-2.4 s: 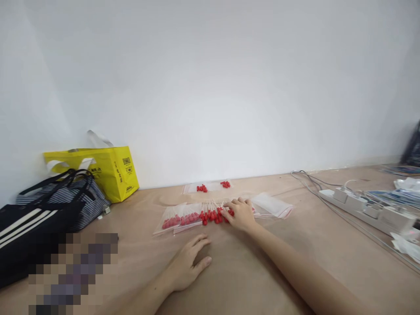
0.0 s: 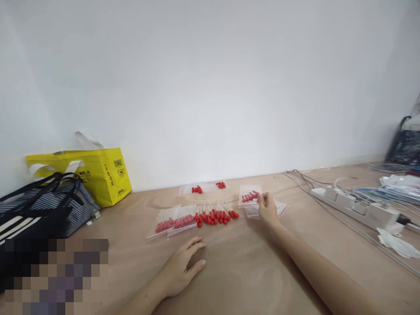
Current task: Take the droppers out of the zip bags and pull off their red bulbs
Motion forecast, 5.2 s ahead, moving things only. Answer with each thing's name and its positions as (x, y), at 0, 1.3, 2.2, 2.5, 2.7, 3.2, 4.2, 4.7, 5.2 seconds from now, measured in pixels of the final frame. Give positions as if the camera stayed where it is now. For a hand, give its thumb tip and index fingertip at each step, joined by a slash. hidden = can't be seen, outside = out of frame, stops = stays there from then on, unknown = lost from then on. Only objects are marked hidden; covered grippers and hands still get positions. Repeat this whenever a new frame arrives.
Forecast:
clear zip bag: (249, 196) (208, 249) (204, 248) (203, 249) (205, 251) (209, 254) (211, 254) (212, 258) (215, 254)
left hand: (203, 262)/(207, 248) (210, 262)/(212, 235) (217, 261)/(216, 230) (219, 261)/(216, 229) (220, 263)/(217, 227) (215, 247)/(223, 236) (217, 238)/(221, 245) (221, 243)/(215, 250) (211, 239)/(218, 232)
right hand: (258, 194)/(259, 200) (221, 249)/(223, 253) (220, 247)/(214, 235) (226, 244)/(220, 239) (220, 244)/(218, 246) (222, 243)/(222, 249) (224, 241)/(225, 249) (221, 240)/(226, 249) (233, 241)/(234, 246)

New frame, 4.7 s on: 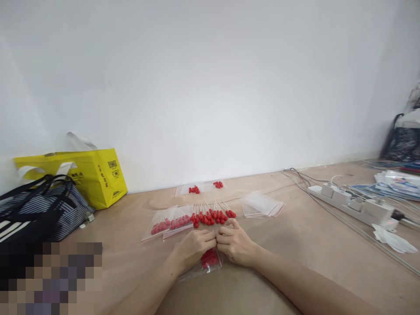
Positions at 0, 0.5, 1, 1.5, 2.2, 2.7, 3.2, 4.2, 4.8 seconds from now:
clear zip bag: (205, 260) (207, 256) (208, 254) (209, 254) (210, 251) (212, 250) (212, 250) (211, 250) (209, 251)
bunch of red-bulb droppers: hidden hidden hidden (211, 248) (215, 242) (232, 222) (241, 204) (232, 211) (232, 211)
left hand: (217, 244)/(211, 251) (207, 240)/(215, 233) (206, 265)/(208, 237) (206, 268)/(210, 240) (204, 266)/(209, 241) (201, 267)/(207, 242) (201, 268)/(208, 246) stops
right hand: (218, 240)/(223, 249) (230, 242)/(231, 246) (223, 243)/(216, 242) (219, 251)/(219, 240) (216, 247)/(217, 243) (236, 218)/(237, 218) (239, 205)/(241, 205) (223, 253)/(220, 247) (220, 267)/(216, 259)

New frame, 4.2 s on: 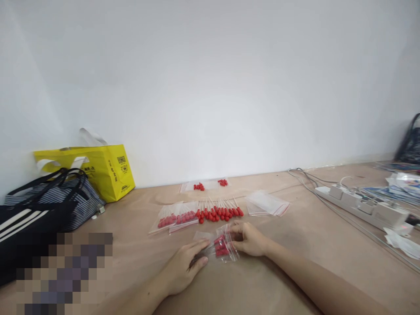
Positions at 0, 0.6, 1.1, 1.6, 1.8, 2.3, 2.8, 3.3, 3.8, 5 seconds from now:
clear zip bag: (215, 245) (214, 245) (215, 245) (215, 244) (214, 244) (215, 244) (214, 245) (215, 244) (215, 244) (265, 202)
bunch of red-bulb droppers: hidden (222, 246) (236, 221) (240, 196) (234, 204) (236, 209) (239, 209) (239, 209) hidden hidden
red-bulb dropper: hidden hidden (217, 249) (217, 249) (217, 249) (217, 249) (217, 249) (253, 198) (242, 210) (242, 210)
left hand: (207, 260)/(213, 243) (206, 258)/(212, 244) (205, 256)/(211, 242) (205, 257)/(211, 242) (205, 257)/(212, 242) (206, 257)/(212, 242) (205, 258)/(212, 242) (205, 258)/(209, 240) (204, 258)/(208, 238) (159, 230)/(160, 236)
right hand: (227, 248)/(224, 242) (225, 262)/(220, 254) (242, 216)/(240, 218) (246, 194)/(243, 195) (234, 202)/(234, 201) (234, 216)/(234, 217) (222, 252)/(223, 250) (257, 197)/(259, 201) (237, 215)/(241, 224) (272, 195)/(282, 190)

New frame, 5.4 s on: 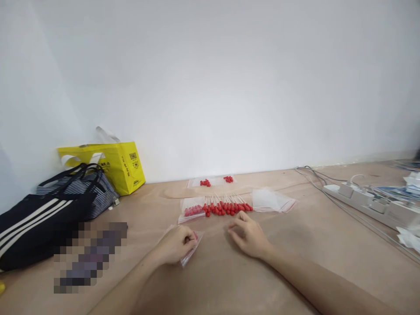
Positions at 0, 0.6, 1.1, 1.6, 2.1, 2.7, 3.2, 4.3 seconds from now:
clear zip bag: (186, 246) (189, 239) (188, 238) (192, 236) (201, 237) (205, 236) stops
bunch of red-bulb droppers: hidden hidden hidden hidden hidden (213, 234) (216, 234) (257, 198)
left hand: (195, 243)/(191, 254) (214, 238)/(208, 246) (211, 235)/(208, 245) (205, 228)/(203, 237) (202, 248)/(208, 228) (209, 243)/(211, 225) (209, 245)/(212, 226) (205, 245)/(208, 226)
right hand: (233, 232)/(230, 229) (220, 238)/(215, 238) (217, 239)/(215, 242) (219, 244)/(219, 247) (221, 238)/(219, 240) (215, 251)/(215, 236) (217, 248)/(216, 241) (260, 191)/(264, 194)

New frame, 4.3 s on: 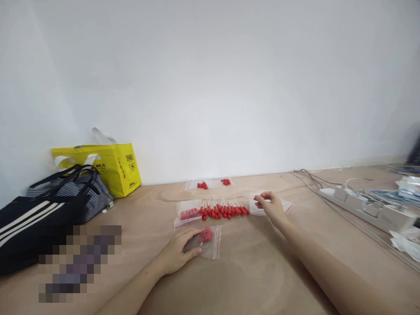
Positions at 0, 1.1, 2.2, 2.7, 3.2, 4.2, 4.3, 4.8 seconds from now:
clear zip bag: (202, 242) (202, 244) (202, 244) (206, 243) (174, 255) (151, 226) stops
bunch of red-bulb droppers: (254, 201) (247, 209) (247, 209) (247, 209) hidden hidden hidden hidden
bunch of red-bulb droppers: (203, 237) (203, 237) (213, 240) (229, 227) (247, 201) (233, 205) (239, 205) (239, 205)
left hand: (200, 249)/(204, 230) (201, 252)/(205, 233) (201, 252)/(206, 235) (199, 254)/(204, 235) (167, 240)/(167, 242) unknown
right hand: (256, 194)/(261, 197) (217, 242)/(211, 239) (215, 251)/(212, 245) (231, 223)/(233, 220) (245, 197)/(244, 197) (233, 213)/(235, 199) (231, 212)/(233, 199) (234, 214)/(231, 203)

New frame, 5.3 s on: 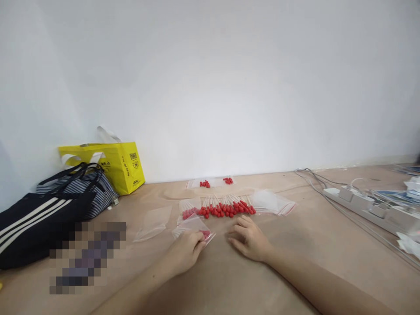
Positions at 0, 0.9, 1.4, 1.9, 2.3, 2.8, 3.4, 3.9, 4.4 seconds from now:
clear zip bag: (194, 230) (197, 233) (198, 233) (197, 232) (199, 232) (205, 237) (209, 233) (211, 235) (212, 235)
bunch of red-bulb droppers: hidden hidden hidden hidden hidden (210, 238) (214, 235) (216, 237) (227, 237)
left hand: (206, 239)/(203, 251) (223, 243)/(219, 246) (222, 238)/(214, 246) (220, 233)/(217, 240) (213, 227)/(213, 234) (202, 245)/(207, 226) (205, 239)/(211, 227) (206, 242)/(211, 226) (206, 242)/(211, 230)
right hand: (233, 238)/(230, 235) (225, 237)/(223, 241) (225, 237)/(225, 242) (224, 234)/(224, 240) (223, 235)/(225, 244) (227, 237)/(222, 241) (216, 246)/(216, 236) (218, 249)/(218, 239) (228, 245)/(229, 243)

